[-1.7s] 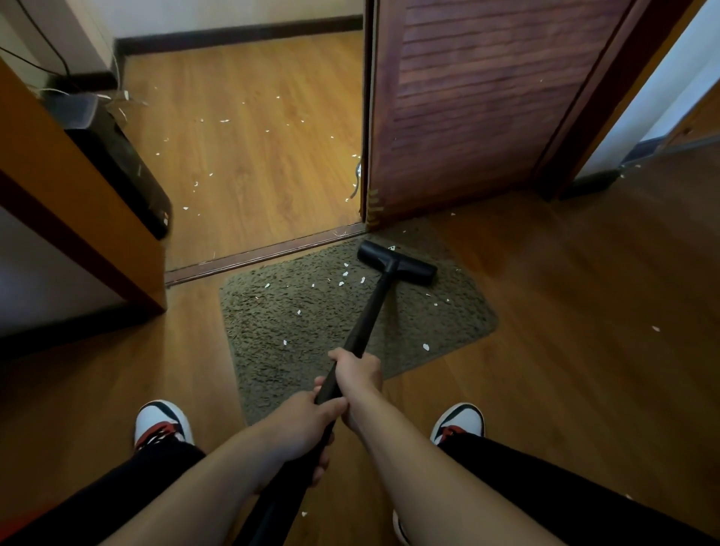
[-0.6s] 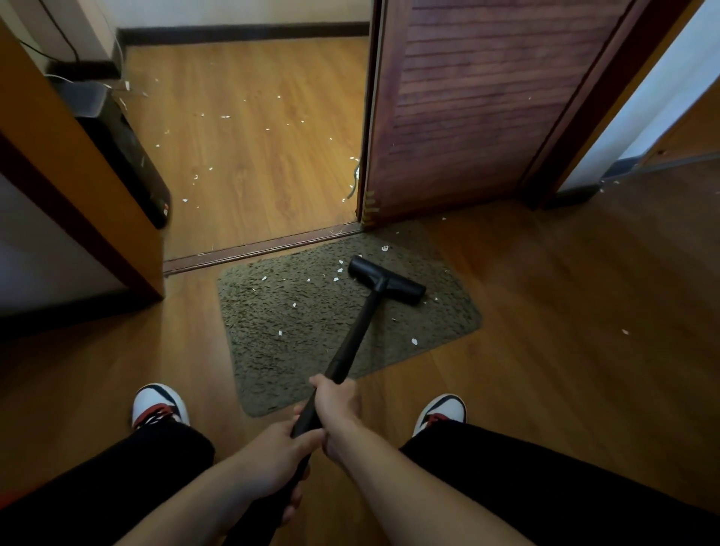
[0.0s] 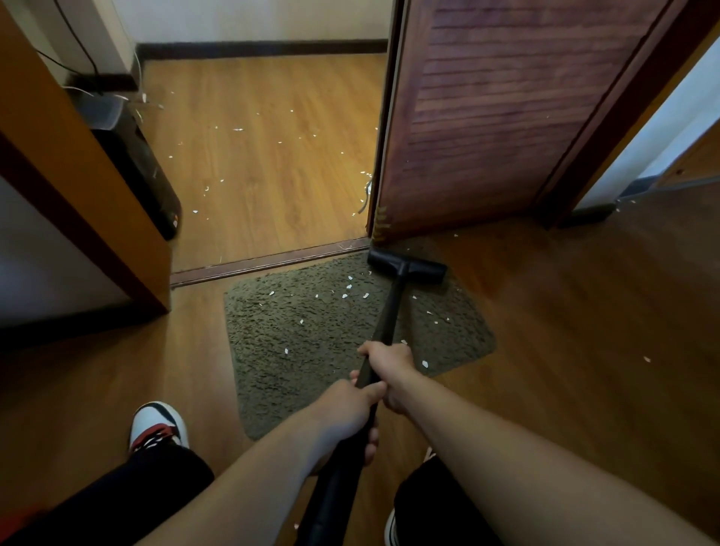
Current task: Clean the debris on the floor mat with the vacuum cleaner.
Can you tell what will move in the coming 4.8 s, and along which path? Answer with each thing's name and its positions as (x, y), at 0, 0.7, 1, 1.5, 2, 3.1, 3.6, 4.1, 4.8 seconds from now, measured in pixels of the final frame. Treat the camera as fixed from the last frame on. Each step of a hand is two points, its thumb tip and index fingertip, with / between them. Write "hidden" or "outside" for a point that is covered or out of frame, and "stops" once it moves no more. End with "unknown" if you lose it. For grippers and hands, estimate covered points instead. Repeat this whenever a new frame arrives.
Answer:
black vacuum wand with floor nozzle: (384, 332) (388, 324) (361, 355) (302, 401) (316, 360) (316, 385) (313, 411) (343, 522) (392, 466)
left hand: (383, 386)/(382, 404) (393, 372)/(391, 371) (360, 423)/(359, 430) (288, 487)/(292, 480) (312, 424)/(313, 437) (305, 464)/(306, 475) (294, 503)/(289, 511) outside outside
right hand: (361, 354)/(369, 359) (367, 344)/(377, 349) (337, 384)/(346, 390) (275, 432)/(287, 437) (297, 384)/(308, 387) (293, 410)/(304, 412) (286, 433)/(294, 434) outside/(311, 545) (357, 478)/(365, 479)

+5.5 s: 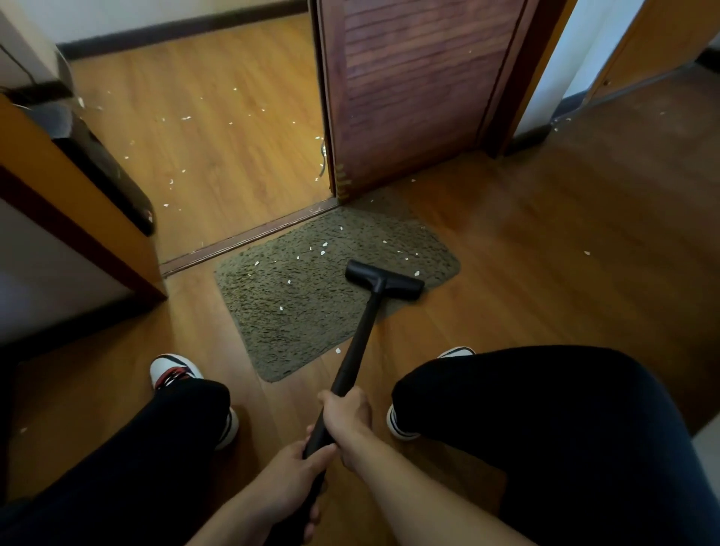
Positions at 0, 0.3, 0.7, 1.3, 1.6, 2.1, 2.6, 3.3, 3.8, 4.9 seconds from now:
black vacuum wand with floor nozzle: (347, 373) (345, 381) (393, 344) (400, 308) (369, 328) (369, 359) (398, 327) (390, 310) (375, 344) (364, 321)
left hand: (335, 448)/(329, 448) (334, 460)/(329, 458) (386, 409)/(382, 412) (395, 352)/(393, 350) (364, 388)/(360, 401) (360, 429)/(355, 441) (395, 383)/(389, 383) (387, 355)/(383, 359) (370, 406)/(366, 414) (359, 370)/(358, 366)
right hand: (318, 395)/(329, 397) (317, 402)/(329, 406) (371, 364)/(381, 367) (379, 324)/(386, 327) (348, 348)/(357, 351) (347, 379)/(356, 381) (373, 347)/(382, 350) (365, 321)/(373, 327) (356, 361)/(366, 366) (338, 338)/(348, 344)

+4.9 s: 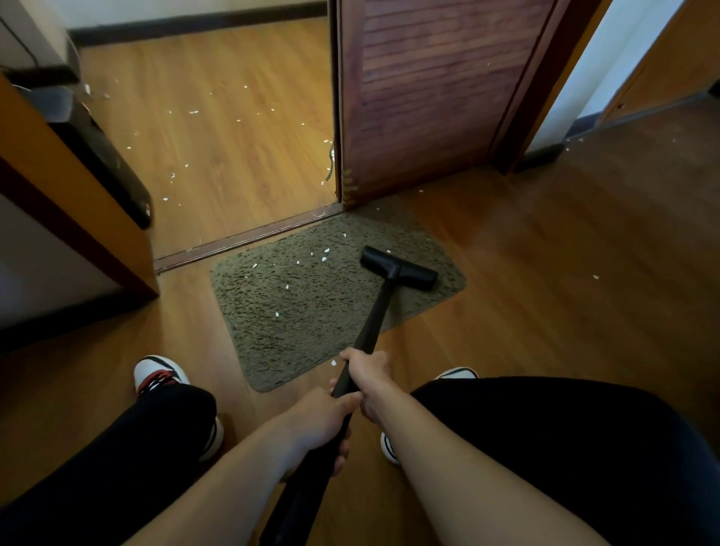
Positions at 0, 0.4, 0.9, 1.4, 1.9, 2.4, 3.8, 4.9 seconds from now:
black vacuum wand with floor nozzle: (367, 339) (356, 338) (367, 293) (357, 325) (382, 307) (386, 339) (355, 356) (373, 303)
left hand: (359, 394)/(357, 389) (349, 392)/(348, 390) (366, 333)/(362, 353) (353, 376)/(352, 373) (377, 349)/(375, 356) (379, 399)/(373, 398) (352, 422)/(348, 429) (373, 351)/(365, 367)
right hand: (336, 355)/(347, 362) (325, 353)/(336, 360) (350, 309)/(361, 312) (327, 337)/(338, 345) (361, 320)/(371, 330) (361, 360)/(368, 367) (338, 375)/(347, 382) (353, 321)/(363, 326)

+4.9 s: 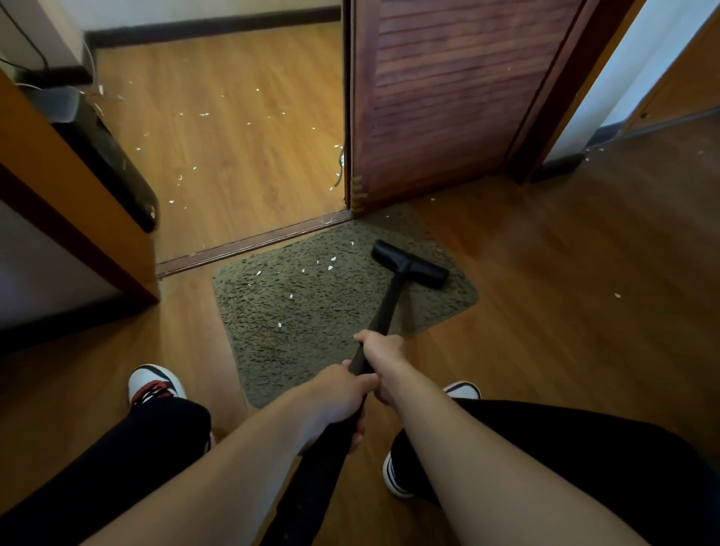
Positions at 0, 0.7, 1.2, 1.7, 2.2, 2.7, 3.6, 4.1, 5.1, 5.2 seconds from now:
black vacuum wand with floor nozzle: (380, 324) (387, 363) (392, 320) (391, 322) (371, 335) (377, 308) (412, 350) (399, 358) (372, 320) (369, 332)
left hand: (378, 381)/(369, 398) (384, 436)/(377, 444) (387, 375)/(376, 394) (388, 374)/(381, 390) (365, 395)/(359, 407) (374, 356)/(366, 369) (409, 414)/(405, 409) (390, 421)/(384, 410) (370, 376)/(366, 384) (365, 390)/(362, 394)
right hand: (357, 342)/(368, 347) (355, 376)/(364, 385) (368, 337)/(378, 340) (367, 334)/(375, 338) (347, 350)/(356, 355) (356, 323)/(365, 328) (379, 359)/(388, 368) (367, 368)/(377, 375) (352, 337)/(363, 340) (346, 347)/(356, 352)

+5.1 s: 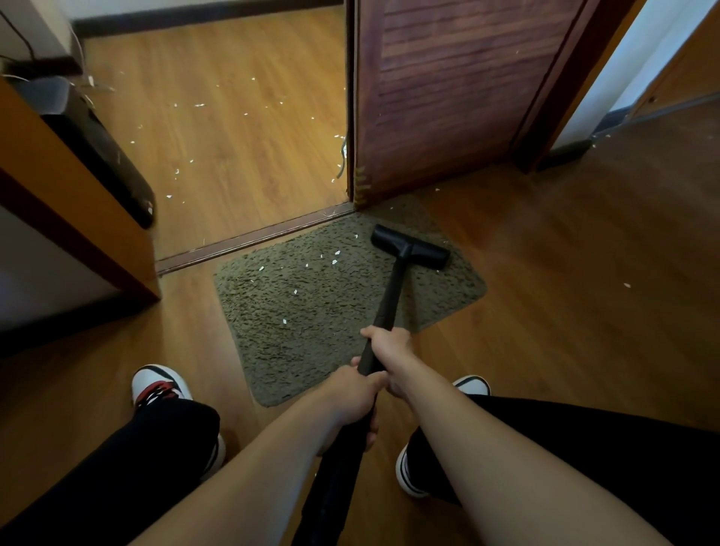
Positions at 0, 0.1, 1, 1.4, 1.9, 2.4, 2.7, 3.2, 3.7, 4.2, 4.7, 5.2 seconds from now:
black vacuum wand with floor nozzle: (385, 317) (382, 329) (298, 359) (310, 313) (275, 362) (278, 356) (287, 323) (254, 404) (245, 427) (243, 417) (206, 536) (241, 440)
left hand: (386, 376)/(382, 385) (381, 391)/(378, 395) (295, 439)/(294, 450) (318, 365)/(317, 371) (274, 445)/(262, 453) (283, 430)/(283, 431) (297, 379)/(296, 383) (251, 497)/(229, 484) (238, 532)/(223, 502) (242, 516)/(239, 501) outside outside
right hand: (363, 335)/(374, 338) (358, 345)/(368, 350) (279, 384)/(292, 383) (297, 332)/(310, 334) (259, 390)/(274, 390) (265, 382)/(279, 381) (274, 345)/(288, 348) (238, 430)/(253, 425) (229, 457)/(240, 453) (228, 443)/(241, 438) outside (225, 465)/(242, 457)

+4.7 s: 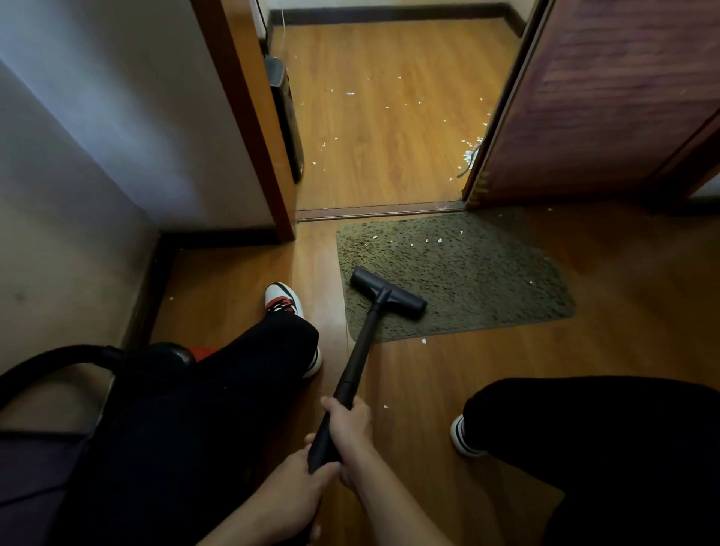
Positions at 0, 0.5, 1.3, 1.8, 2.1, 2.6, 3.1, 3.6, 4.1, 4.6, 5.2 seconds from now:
black vacuum wand with floor nozzle: (350, 379) (379, 334) (356, 288) (359, 280) (349, 307) (357, 268) (360, 276) (360, 312) (354, 255) (352, 251) (338, 280)
left hand: (336, 451)/(317, 431) (377, 389)/(374, 393) (359, 333)/(361, 337) (364, 321)/(365, 321) (346, 353)/(334, 343) (368, 303)/(362, 305) (372, 313)/(356, 299) (365, 362)/(361, 357) (343, 279)/(335, 281) (347, 290)/(348, 297) (320, 318)/(322, 330)
right hand: (323, 400)/(333, 396) (359, 349)/(365, 351) (340, 305)/(344, 308) (346, 298)/(351, 301) (331, 326)/(336, 328) (344, 283)/(352, 289) (347, 291)/(356, 298) (343, 328)/(350, 335) (333, 273)/(344, 276) (343, 266)/(350, 270) (324, 299)/(329, 299)

